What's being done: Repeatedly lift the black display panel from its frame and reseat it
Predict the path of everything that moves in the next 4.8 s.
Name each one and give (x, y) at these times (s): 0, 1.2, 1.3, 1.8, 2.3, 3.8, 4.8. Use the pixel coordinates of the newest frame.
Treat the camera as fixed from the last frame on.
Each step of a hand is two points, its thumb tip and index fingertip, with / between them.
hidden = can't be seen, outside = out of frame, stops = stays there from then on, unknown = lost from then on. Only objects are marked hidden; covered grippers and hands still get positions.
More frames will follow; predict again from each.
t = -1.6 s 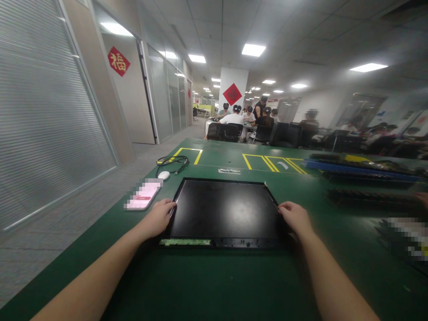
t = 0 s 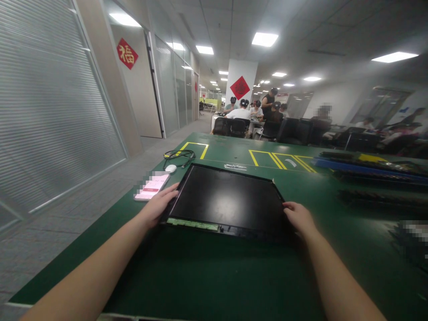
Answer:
black display panel: (229, 198) (229, 198) (228, 198) (230, 197) (229, 195) (235, 190) (315, 188)
left hand: (178, 193)/(180, 184) (184, 196)/(180, 186) (185, 195)/(181, 187) (185, 194)/(189, 184) (184, 195)/(186, 183) (175, 189)/(181, 178) (188, 212)/(191, 201)
right hand: (286, 209)/(282, 206) (285, 208)/(282, 203) (284, 208)/(281, 204) (282, 210)/(279, 206) (282, 209)/(279, 205) (299, 194)/(296, 193) (326, 199)/(325, 200)

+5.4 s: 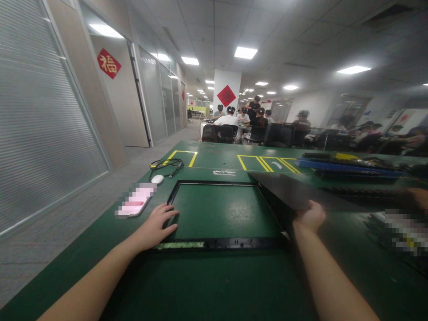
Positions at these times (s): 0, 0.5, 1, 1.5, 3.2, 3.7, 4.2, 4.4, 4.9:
black display panel: (301, 193) (299, 192) (295, 194) (293, 193) (241, 189) (224, 195) (205, 195) (207, 198) (210, 198)
left hand: (177, 225)/(180, 214) (178, 225)/(181, 214) (178, 225)/(180, 214) (176, 225)/(179, 213) (160, 195)/(169, 194) (156, 199)/(160, 191) (147, 198)/(154, 187) (151, 200)/(158, 189) (156, 202)/(162, 191)
right hand: (309, 202)/(312, 201) (305, 203)/(308, 205) (300, 205)/(302, 204) (301, 207)/(302, 202) (295, 199)/(294, 196) (280, 200)/(278, 199) (267, 205)/(263, 202) (270, 206)/(268, 200) (272, 205)/(274, 198)

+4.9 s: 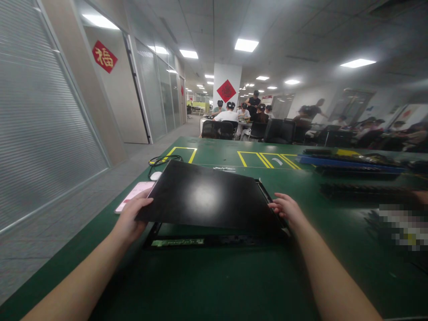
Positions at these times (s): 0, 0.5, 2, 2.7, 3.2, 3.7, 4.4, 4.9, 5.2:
black display panel: (210, 194) (215, 196) (218, 200) stops
left hand: (155, 198)/(161, 188) (164, 200)/(169, 190) (169, 202)/(174, 193) stops
right hand: (273, 201)/(275, 194) (275, 202)/(278, 196) (277, 203)/(277, 196) (275, 203)/(275, 198) (275, 204)/(273, 199) (274, 204)/(271, 203) stops

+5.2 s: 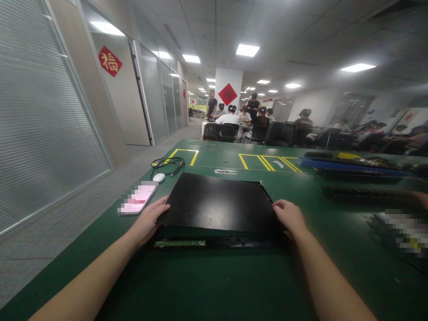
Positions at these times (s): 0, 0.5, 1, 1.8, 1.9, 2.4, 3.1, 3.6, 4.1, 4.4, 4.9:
left hand: (172, 205)/(178, 196) (172, 206)/(177, 196) (172, 204)/(178, 196) (173, 203)/(177, 194) (174, 203)/(178, 194) (174, 202)/(177, 191) (174, 207)/(174, 197) (172, 210)/(174, 200) (175, 212)/(174, 203) (175, 213)/(174, 205) (175, 214)/(174, 207)

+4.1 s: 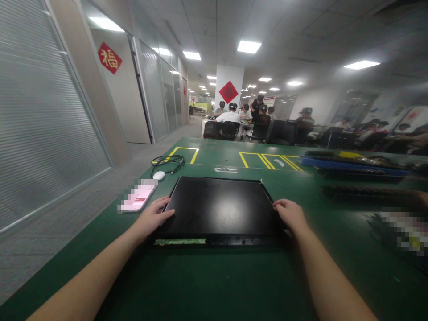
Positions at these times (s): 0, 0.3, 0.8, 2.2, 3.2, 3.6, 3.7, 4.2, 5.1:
left hand: (175, 209)/(175, 201) (175, 210)/(174, 203) (175, 211)/(174, 205) (170, 230)/(178, 208) (166, 234)/(178, 210) (166, 232)/(179, 211) (166, 232)/(179, 212) (172, 223)/(176, 208) (165, 212)/(174, 205)

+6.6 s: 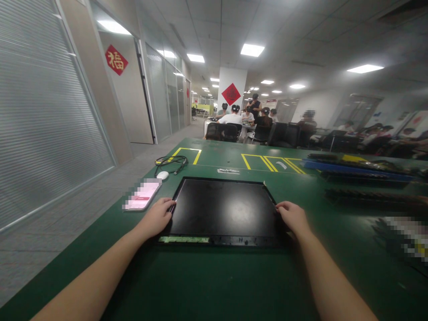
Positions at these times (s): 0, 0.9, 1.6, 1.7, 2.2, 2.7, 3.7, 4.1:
black display panel: (223, 207) (223, 207) (222, 204) (222, 203) (222, 203) (223, 202) (223, 199) (222, 194)
left hand: (169, 212)/(177, 204) (168, 209)/(174, 204) (172, 205)/(176, 197) (171, 204)/(174, 195) (177, 203)/(167, 190) (177, 204)/(177, 194) (178, 201)/(177, 188) (179, 201)/(180, 183)

